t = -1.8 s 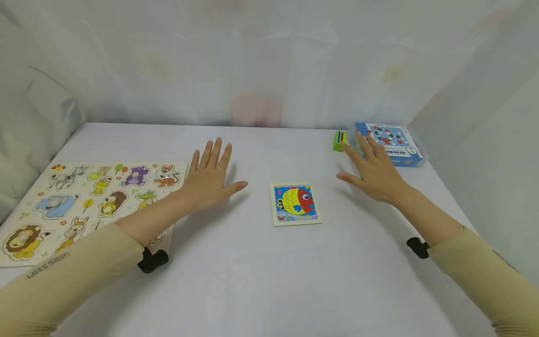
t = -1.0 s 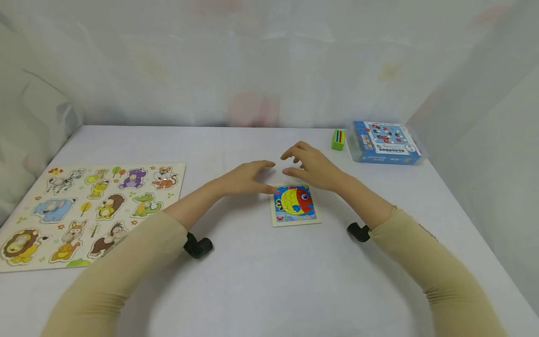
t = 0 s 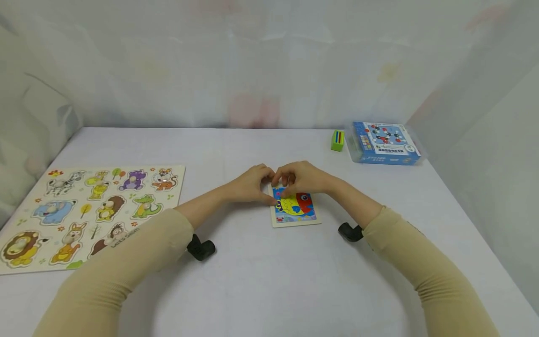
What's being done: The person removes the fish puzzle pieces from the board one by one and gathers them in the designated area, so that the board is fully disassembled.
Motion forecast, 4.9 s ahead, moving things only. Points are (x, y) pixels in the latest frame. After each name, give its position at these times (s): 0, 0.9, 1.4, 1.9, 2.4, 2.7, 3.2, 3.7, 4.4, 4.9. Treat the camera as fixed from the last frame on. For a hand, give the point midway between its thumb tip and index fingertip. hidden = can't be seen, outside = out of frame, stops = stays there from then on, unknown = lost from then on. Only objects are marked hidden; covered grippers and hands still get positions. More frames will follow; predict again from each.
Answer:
blue corner puzzle piece: (279, 192) (279, 192) (279, 192) (279, 192) (279, 191) (280, 190) (280, 190) (287, 182) (327, 180) (341, 182)
left hand: (271, 192) (272, 193) (272, 194) (271, 194) (271, 194) (271, 194) (272, 194) (277, 193) (284, 194) (284, 194)
right hand: (271, 191) (271, 194) (270, 194) (269, 193) (270, 192) (271, 190) (272, 186) (279, 175) (319, 173) (334, 177)

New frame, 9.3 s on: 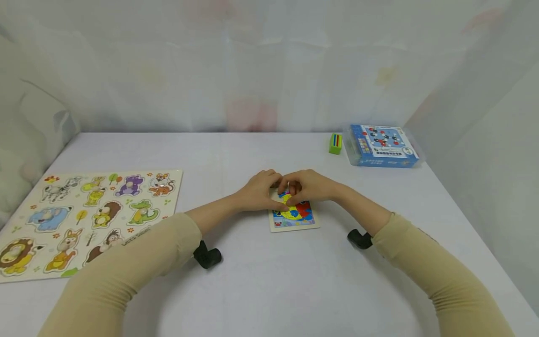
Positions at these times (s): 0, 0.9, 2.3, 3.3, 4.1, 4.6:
blue and yellow puzzle piece: (287, 197) (287, 197) (288, 193) (287, 191) (319, 176) (341, 181)
right hand: (278, 200) (277, 201) (281, 192) (281, 187) (313, 172) (337, 176)

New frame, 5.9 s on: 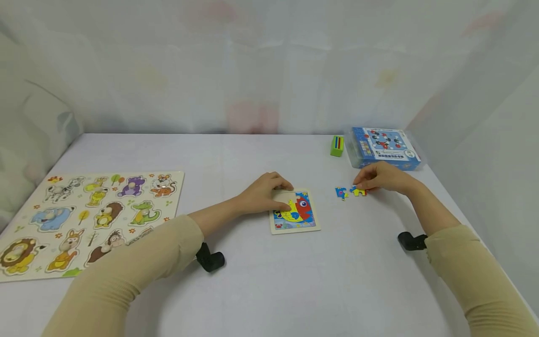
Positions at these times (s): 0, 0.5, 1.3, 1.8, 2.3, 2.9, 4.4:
right hand: (351, 187) (352, 187) (347, 181) (318, 181) (299, 187) (295, 198) (295, 202)

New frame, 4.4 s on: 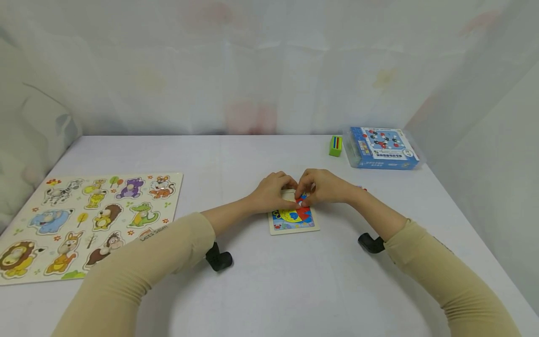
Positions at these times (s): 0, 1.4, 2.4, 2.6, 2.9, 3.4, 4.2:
red and blue fish-eye puzzle piece: (302, 199) (301, 197) (325, 183) (337, 184) (348, 183) (364, 185) (373, 189)
right hand: (294, 203) (294, 195) (318, 178) (329, 178) (341, 177) (357, 179) (366, 184)

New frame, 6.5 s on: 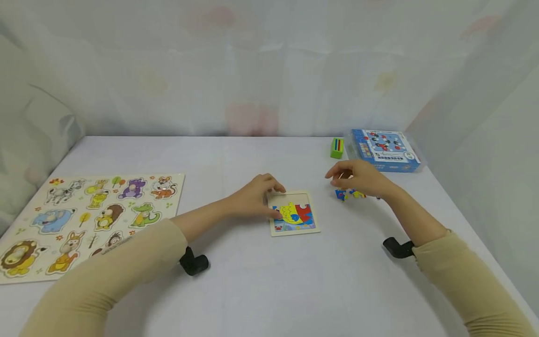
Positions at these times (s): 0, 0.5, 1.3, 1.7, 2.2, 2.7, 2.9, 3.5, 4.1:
right hand: (325, 182) (295, 194) (277, 209) (278, 211) (278, 214) (278, 214) (278, 214) (278, 213) (278, 209)

